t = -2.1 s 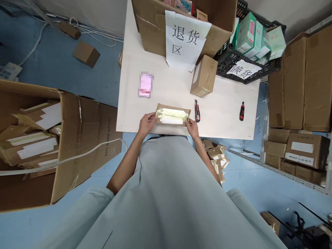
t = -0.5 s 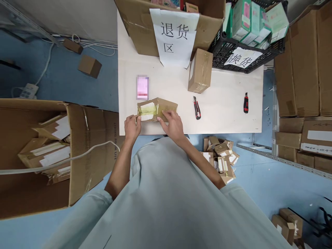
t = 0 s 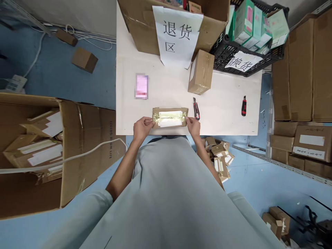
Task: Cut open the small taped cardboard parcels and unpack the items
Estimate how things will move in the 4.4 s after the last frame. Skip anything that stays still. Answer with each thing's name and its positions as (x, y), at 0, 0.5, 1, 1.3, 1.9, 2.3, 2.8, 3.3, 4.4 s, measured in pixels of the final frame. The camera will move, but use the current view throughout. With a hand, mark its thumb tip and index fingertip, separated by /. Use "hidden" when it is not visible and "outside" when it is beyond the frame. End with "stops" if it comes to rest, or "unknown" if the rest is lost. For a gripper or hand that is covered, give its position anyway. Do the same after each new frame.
flat cardboard parcel with yellow tape: (170, 117) (174, 122) (181, 113) (188, 113) (189, 111) (189, 111) (189, 111) (180, 113) (176, 113)
red and black utility knife: (196, 109) (196, 109) (196, 109) (196, 109) (196, 109) (196, 109) (196, 109) (198, 105) (177, 115)
small sealed brown cardboard box: (201, 72) (201, 72) (201, 72) (201, 72) (204, 76) (215, 79) stops
left hand: (154, 123)/(151, 121) (157, 126)/(157, 126) (163, 115)/(162, 117) (177, 99)/(170, 91) (204, 94)/(202, 91) unknown
right hand: (186, 116)/(184, 120) (190, 123)/(187, 128) (194, 113)/(193, 122) (201, 105)/(199, 105) (210, 88)/(207, 87) (221, 91)/(218, 89) (196, 112)/(197, 109) (196, 111)/(197, 111) (178, 117)/(179, 114)

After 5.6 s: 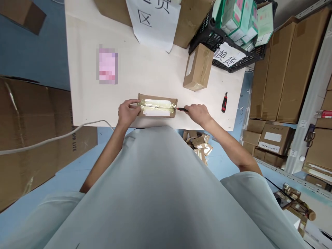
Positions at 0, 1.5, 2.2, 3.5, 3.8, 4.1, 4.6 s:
red and black utility knife: (185, 109) (181, 115) (177, 115) (145, 111) (145, 113) (140, 111) (137, 119)
left hand: (138, 109)/(139, 102) (173, 107)/(174, 106) (172, 107)/(175, 106) (143, 99)/(143, 99) stops
right hand: (184, 111)/(184, 110) (183, 121)/(182, 113) (178, 124)/(178, 115) (148, 117)/(147, 108) (147, 119)/(147, 110) (141, 118)/(143, 111) (139, 129)/(142, 118)

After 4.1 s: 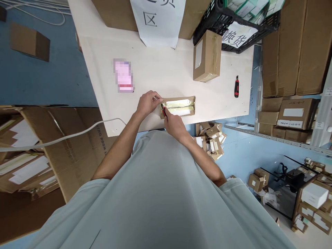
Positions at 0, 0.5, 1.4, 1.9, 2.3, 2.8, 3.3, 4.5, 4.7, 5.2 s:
flat cardboard parcel with yellow tape: (178, 107) (178, 107) (176, 106) (179, 104) (178, 102) (178, 97) (178, 97) (176, 97) (177, 97) (179, 99)
red and black utility knife: (164, 111) (163, 120) (198, 102) (201, 94) (201, 94) (201, 94) (199, 102) (175, 97) (174, 97) (191, 95)
right hand: (167, 118)/(165, 111) (167, 128)/(166, 118) (200, 104)/(199, 104) (199, 90)/(189, 97) (192, 99)/(191, 100) (198, 96)/(195, 100) (198, 105)/(200, 103) (178, 98)/(177, 96) (177, 98)/(176, 97) (196, 97)/(194, 97)

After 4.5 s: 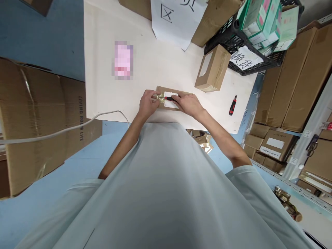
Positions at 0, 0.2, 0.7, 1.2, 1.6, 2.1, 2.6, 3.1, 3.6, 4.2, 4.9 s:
flat cardboard parcel with yellow tape: (173, 99) (173, 100) (176, 102) (177, 101) (177, 102) (179, 103) (183, 103) (183, 102) (183, 104) (181, 103) (180, 103)
red and black utility knife: (171, 99) (169, 99) (186, 102) (184, 102) (189, 104) (198, 106) (200, 108) (200, 108) (202, 108) (203, 112) (196, 113)
left hand: (158, 100)/(160, 94) (158, 100)/(160, 94) (159, 101)/(160, 94) (162, 98)/(161, 95) (161, 95)/(160, 95) (164, 98)/(162, 97) (193, 111)/(194, 99) stops
right hand: (173, 101)/(173, 99) (172, 101)/(172, 99) (191, 105)/(190, 105) (188, 105)/(185, 101) (195, 108)/(190, 106) (205, 110)/(197, 106) (208, 111)/(201, 109) (208, 111)/(202, 110) (208, 112)/(202, 110) (206, 118)/(204, 108) (197, 120)/(197, 110)

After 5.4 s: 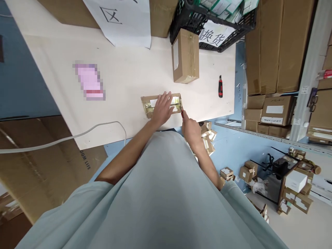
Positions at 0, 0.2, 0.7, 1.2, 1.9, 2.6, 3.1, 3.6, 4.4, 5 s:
flat cardboard parcel with yellow tape: (162, 105) (164, 105) (164, 105) (164, 104) (164, 105) (163, 105) (163, 105) (151, 110) (152, 110) (152, 105)
red and black utility knife: (182, 113) (168, 114) (152, 114) (147, 134) (150, 113) (189, 104) (185, 100) (191, 105) stops
left hand: (174, 105)/(173, 94) (150, 98)/(149, 93) (144, 100)/(145, 99) (143, 99)/(144, 97) (144, 99)/(144, 98) (143, 103)/(137, 98) (146, 110)/(143, 107) (135, 114)/(129, 110) (141, 118)/(128, 108) (154, 117)/(156, 113)
right hand: (185, 121)/(183, 111) (171, 118)/(168, 109) (155, 118)/(153, 109) (153, 133)/(149, 132) (157, 119)/(151, 112) (190, 109)/(189, 102) (186, 103)/(182, 101) (169, 109)/(169, 104) (165, 103)/(160, 97) (162, 90)/(166, 89)

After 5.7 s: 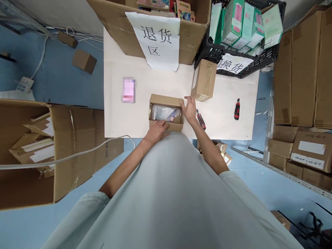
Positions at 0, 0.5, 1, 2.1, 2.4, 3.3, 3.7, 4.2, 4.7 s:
flat cardboard parcel with yellow tape: (167, 113) (166, 111) (165, 111) (163, 118) (165, 113) (165, 113) (165, 113) (157, 109) (150, 107)
item in translucent plastic bag: (167, 114) (167, 114) (169, 114) (173, 108) (186, 113) (208, 122) stops
left hand: (167, 132)/(168, 129) (166, 123)/(168, 120) (166, 114)/(169, 114) (172, 105)/(167, 108) (187, 104)/(182, 106) (197, 121)/(197, 116) (152, 112)/(147, 105) (141, 112)/(143, 107) (139, 108)/(139, 101)
right hand: (180, 100)/(181, 98) (171, 125)/(176, 105) (172, 124)/(177, 105) (176, 118)/(187, 101) (186, 117)/(187, 109) (208, 121)/(213, 118) (185, 118)/(187, 115) (172, 114)/(175, 110) (180, 114)/(184, 109)

